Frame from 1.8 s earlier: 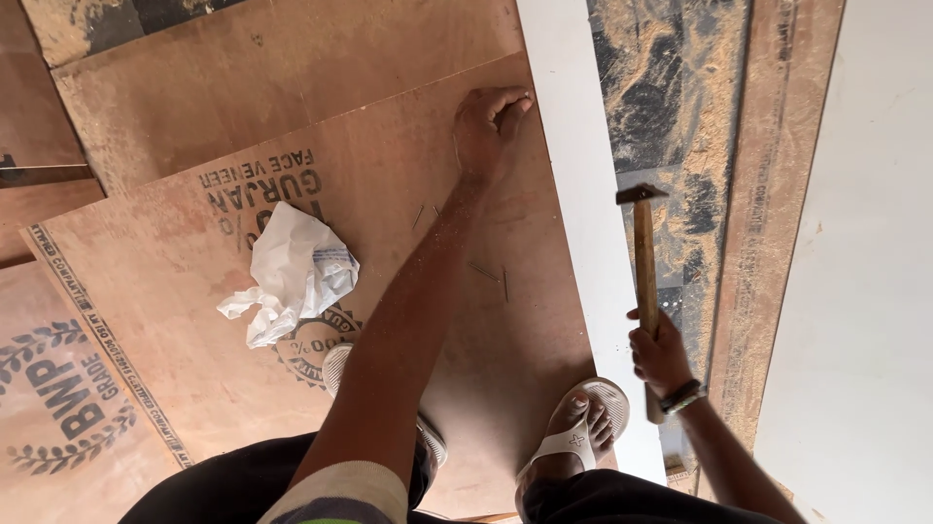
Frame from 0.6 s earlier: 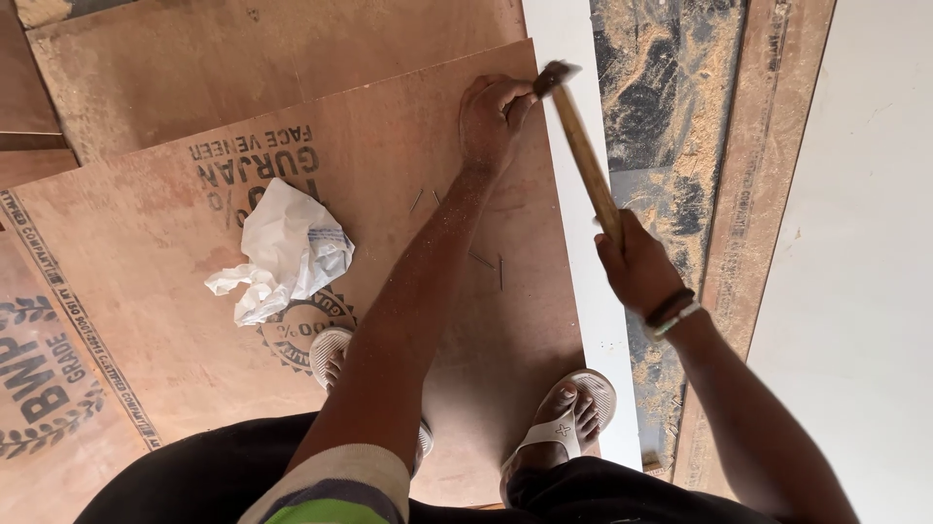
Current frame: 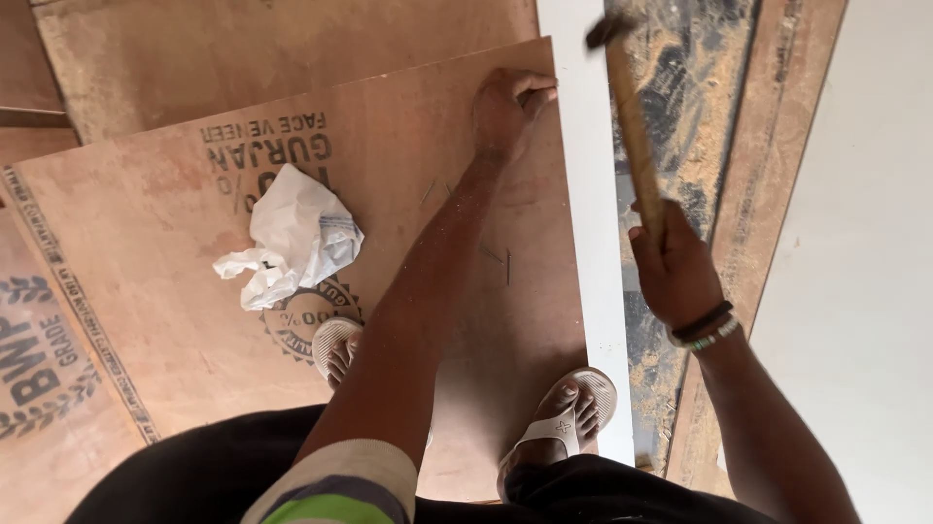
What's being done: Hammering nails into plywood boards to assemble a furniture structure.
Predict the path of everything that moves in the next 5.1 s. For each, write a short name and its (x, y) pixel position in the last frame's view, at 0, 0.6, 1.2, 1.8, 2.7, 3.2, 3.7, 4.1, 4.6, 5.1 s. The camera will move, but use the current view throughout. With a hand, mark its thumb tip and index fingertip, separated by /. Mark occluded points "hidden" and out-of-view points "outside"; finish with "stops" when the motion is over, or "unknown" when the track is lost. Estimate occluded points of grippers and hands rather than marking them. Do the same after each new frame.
wooden-handled hammer: (639, 153) (644, 192) (661, 152) (640, 171) (647, 168) (591, 194) (603, 175) (595, 191) (576, 204) (563, 217)
left hand: (551, 93)/(548, 87) (542, 89)/(550, 53) (517, 103)/(493, 59) (507, 112)/(490, 49) (510, 111)/(484, 49) (508, 114)/(487, 51) (504, 109)/(481, 46) stops
right hand: (636, 231)/(634, 222) (626, 254)/(621, 249) (624, 242)/(622, 226) (618, 237)/(610, 232) (650, 237)/(641, 227) (610, 229)/(608, 239) (606, 225)/(614, 236) (617, 221)/(613, 230) (590, 233)/(593, 242) (577, 254)/(587, 262)

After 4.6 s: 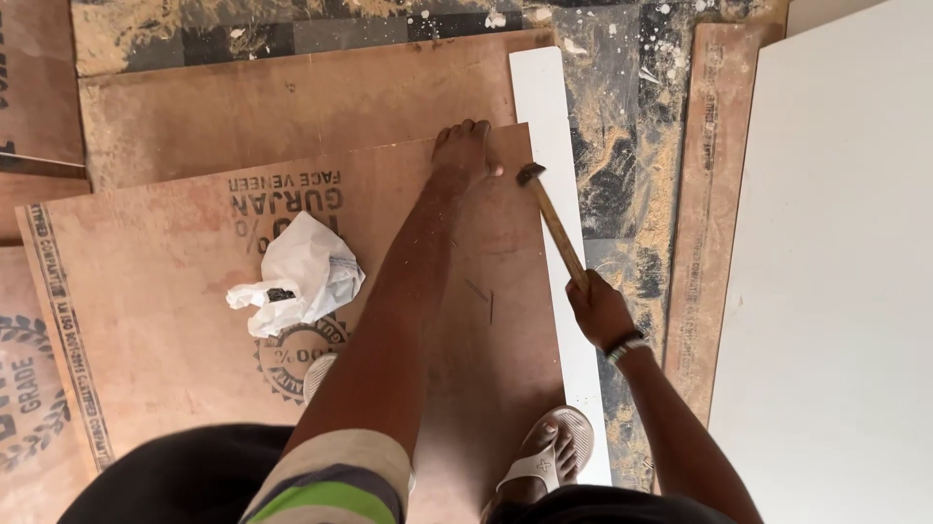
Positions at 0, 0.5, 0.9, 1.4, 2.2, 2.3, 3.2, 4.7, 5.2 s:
wooden-handled hammer: (564, 250) (553, 260) (594, 296) (594, 229) (592, 196) (584, 196) (522, 131) (548, 15) (474, 36)
white plastic bag: (305, 275) (305, 275) (305, 275) (305, 275) (325, 275) (324, 273) (340, 300) stops
steel nail: hidden hidden hidden hidden hidden hidden hidden (429, 190) (409, 157)
left hand: (500, 170)/(483, 123) (501, 173)/(485, 124) (456, 199)/(418, 131) (454, 195)/(409, 136) (316, 307)/(309, 302) (338, 313)/(325, 303) (375, 323)/(359, 322) (424, 172)/(419, 171) (413, 159)/(406, 156)
right hand: (577, 274)/(579, 284) (567, 293)/(575, 301) (585, 333)/(582, 340) (585, 266)/(581, 273) (601, 207)/(622, 219) (598, 212)/(619, 215) (540, 124)/(568, 133) (548, 27)/(567, 36) (498, 37)/(505, 53)

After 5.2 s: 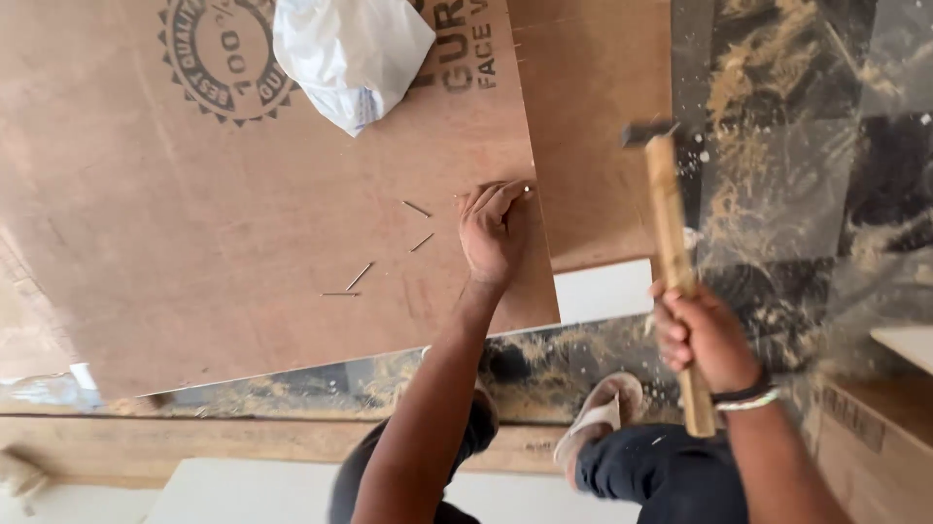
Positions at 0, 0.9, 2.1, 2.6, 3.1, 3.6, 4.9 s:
wooden-handled hammer: (675, 269) (631, 318) (674, 389) (646, 370) (637, 355) (651, 372) (642, 380)
steel nail: (526, 191) (524, 247) (541, 280) stops
left hand: (524, 196)/(527, 186) (526, 257)/(526, 247) (544, 291)/(541, 282) (546, 292)/(541, 280) (546, 290)/(539, 279) (543, 293)/(540, 282) (559, 287)/(489, 256)
right hand: (669, 300)/(650, 306) (633, 328)/(618, 326) (677, 413)/(664, 399) (658, 414)/(652, 388) (659, 395)/(667, 371) (665, 413)/(655, 388) (650, 417)/(642, 392)

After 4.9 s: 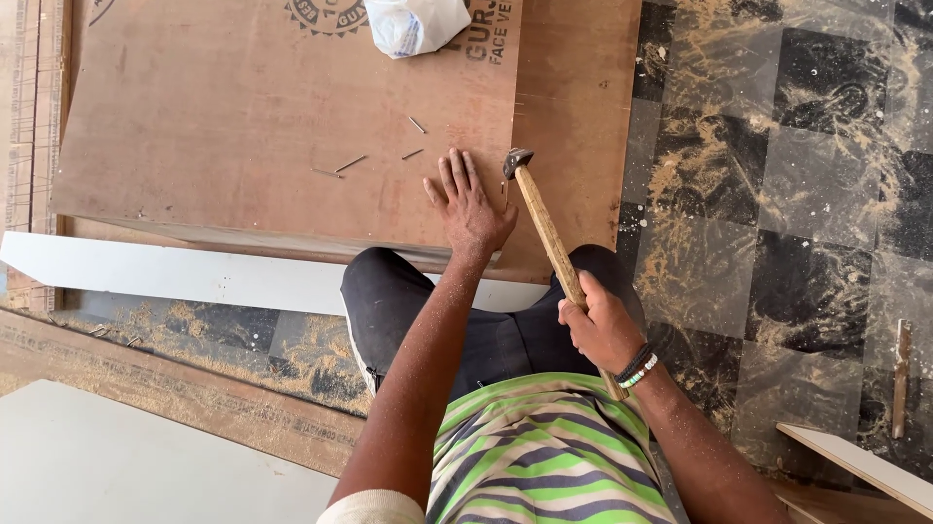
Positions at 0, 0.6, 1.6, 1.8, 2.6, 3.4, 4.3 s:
wooden-handled hammer: (561, 265) (589, 201) (601, 196) (595, 212) (560, 264) (599, 176) (581, 217)
left hand: (509, 207)/(460, 154) (509, 208)/(453, 158) (506, 205)/(450, 159) (506, 206)/(452, 159) (508, 219)/(456, 157) (517, 247)/(442, 184) (499, 255)/(453, 190)
right hand: (562, 300)/(560, 285) (581, 278)/(579, 251) (595, 273)/(591, 244) (593, 287)/(588, 261) (565, 308)/(560, 286) (598, 263)/(598, 239) (585, 274)/(588, 262)

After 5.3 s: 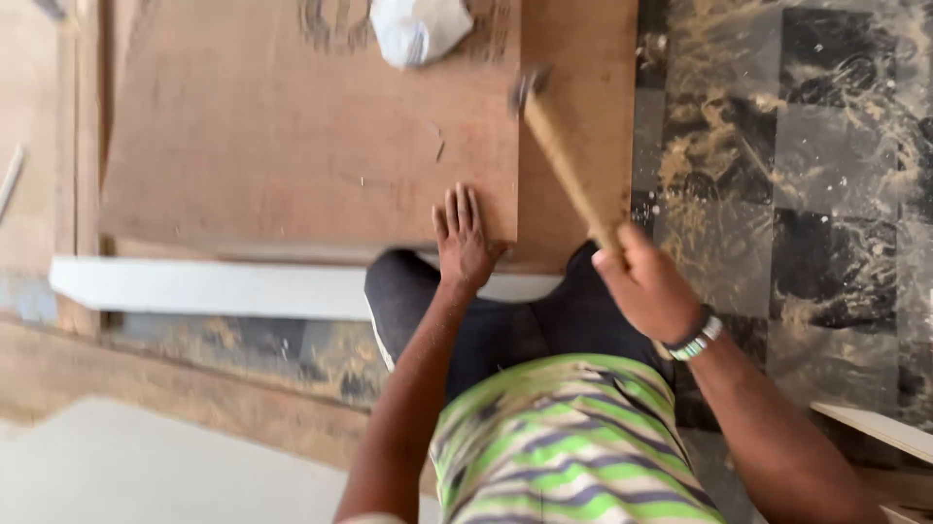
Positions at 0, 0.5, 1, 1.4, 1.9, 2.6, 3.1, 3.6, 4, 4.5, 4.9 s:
wooden-handled hammer: (586, 204) (573, 227) (625, 240) (701, 280) (818, 285) (674, 292) (668, 297) (663, 293) (727, 295) (796, 197) (753, 176)
steel nail: (440, 150) (440, 150) (440, 150) (440, 150) (440, 150) (440, 150) (445, 162) (428, 163) (422, 175) (410, 167) (408, 168)
left hand: (512, 248)/(468, 193) (511, 264)/(467, 200) (503, 262)/(462, 200) (478, 238)/(453, 198) (473, 235)/(452, 197) (467, 218)/(446, 184) (445, 168)/(434, 167) (427, 166)/(426, 174) (433, 167)/(426, 175) (420, 156)/(414, 160) (419, 157)/(412, 163)
right hand: (599, 256)/(601, 252) (595, 269)/(609, 260) (627, 267)/(620, 270) (692, 279)/(657, 278) (731, 267)/(713, 273) (669, 287)/(657, 289) (664, 299)/(648, 301) (664, 295)/(641, 300) (717, 309)/(695, 308) (789, 221)/(758, 230) (750, 179)/(713, 182)

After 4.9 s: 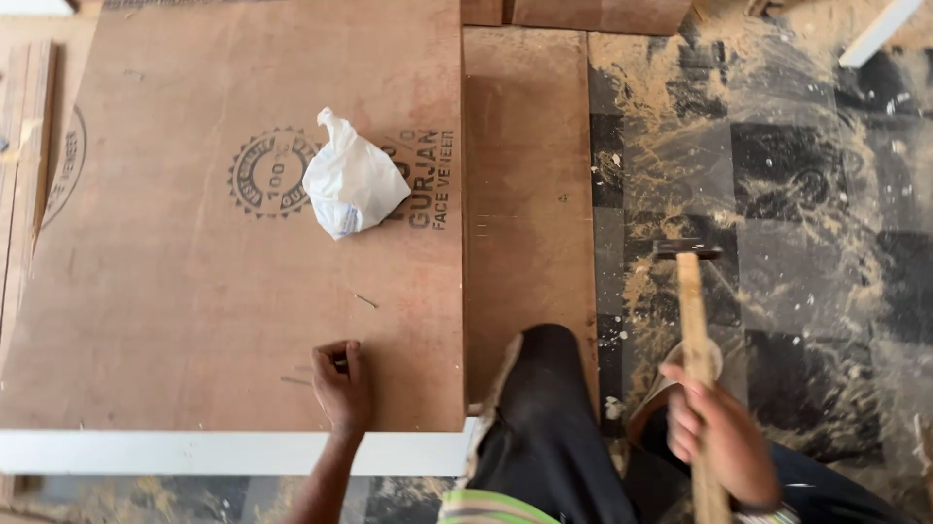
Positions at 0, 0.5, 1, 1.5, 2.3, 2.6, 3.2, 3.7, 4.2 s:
wooden-handled hammer: (700, 378) (557, 255) (507, 261) (618, 366) (576, 369) (552, 323) (519, 319) (508, 308) (509, 314)
steel nail: (340, 361) (432, 224) (426, 216) (426, 250) (434, 246) (434, 249) (433, 244) (423, 248) (419, 250)
left hand: (353, 345)/(346, 350) (433, 237)/(425, 239) (426, 236)/(421, 236) (429, 247)/(430, 239) (452, 244)/(447, 235) (456, 247)/(451, 239) (449, 241)/(449, 239) stops
right hand: (696, 386)/(660, 375) (545, 261)/(531, 255) (502, 267)/(496, 270) (610, 388)/(597, 379) (572, 393)/(560, 379) (555, 368)/(545, 349) (519, 359)/(515, 341) (513, 343)/(523, 330) (519, 344)/(523, 328)

